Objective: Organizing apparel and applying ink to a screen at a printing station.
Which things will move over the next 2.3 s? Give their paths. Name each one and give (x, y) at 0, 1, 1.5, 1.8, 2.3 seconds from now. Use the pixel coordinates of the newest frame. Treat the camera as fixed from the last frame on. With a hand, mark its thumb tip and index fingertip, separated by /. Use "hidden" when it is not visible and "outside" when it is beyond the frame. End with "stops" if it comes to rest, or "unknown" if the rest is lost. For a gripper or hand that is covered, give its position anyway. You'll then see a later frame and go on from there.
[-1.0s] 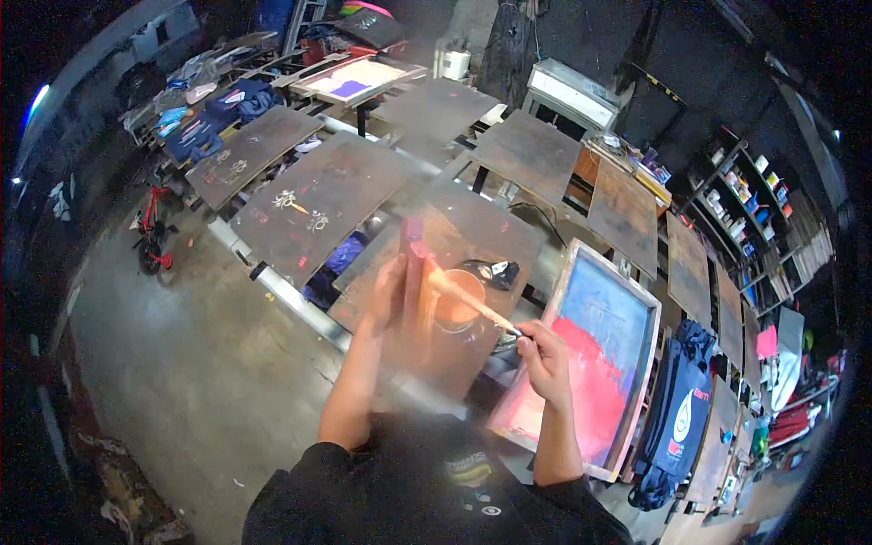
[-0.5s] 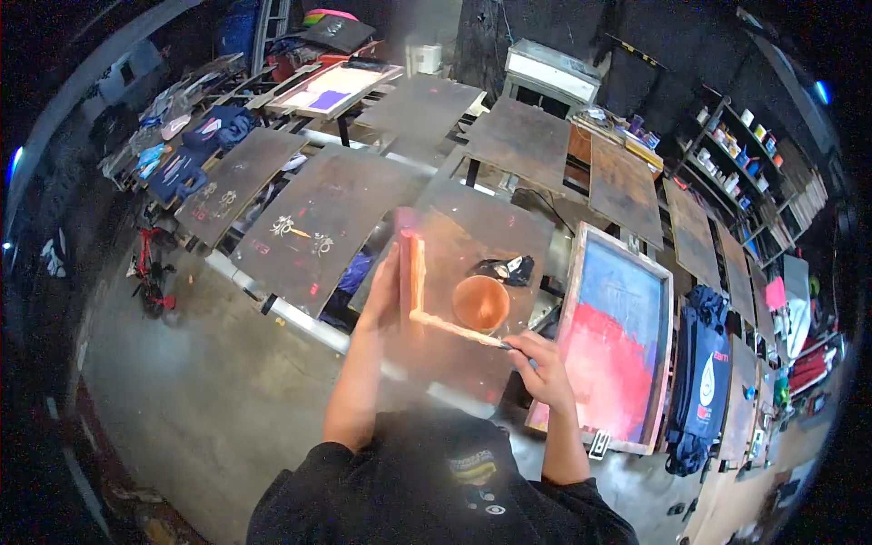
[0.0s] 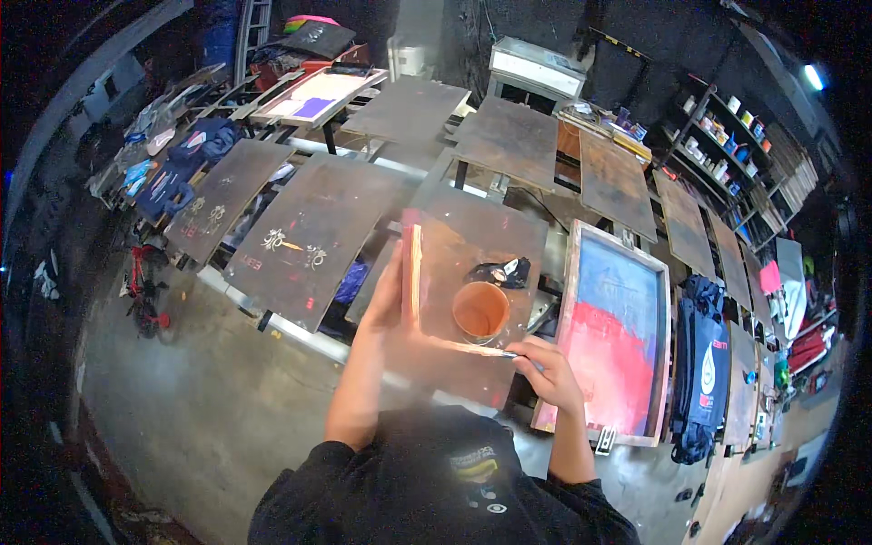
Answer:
wooden squeegee: (413, 272) (434, 268) (420, 256) (414, 263) (389, 278)
ink-coated spatula: (471, 349) (477, 299) (453, 329) (477, 333) (501, 318)
left hand: (397, 242)/(418, 254) (432, 253)/(447, 258) (427, 248)/(435, 258) (408, 248)/(428, 253) (355, 271)/(373, 264)
right hand: (516, 361)/(509, 349) (521, 325)/(515, 315) (493, 350)/(485, 342) (521, 352)/(509, 348) (531, 324)/(532, 331)

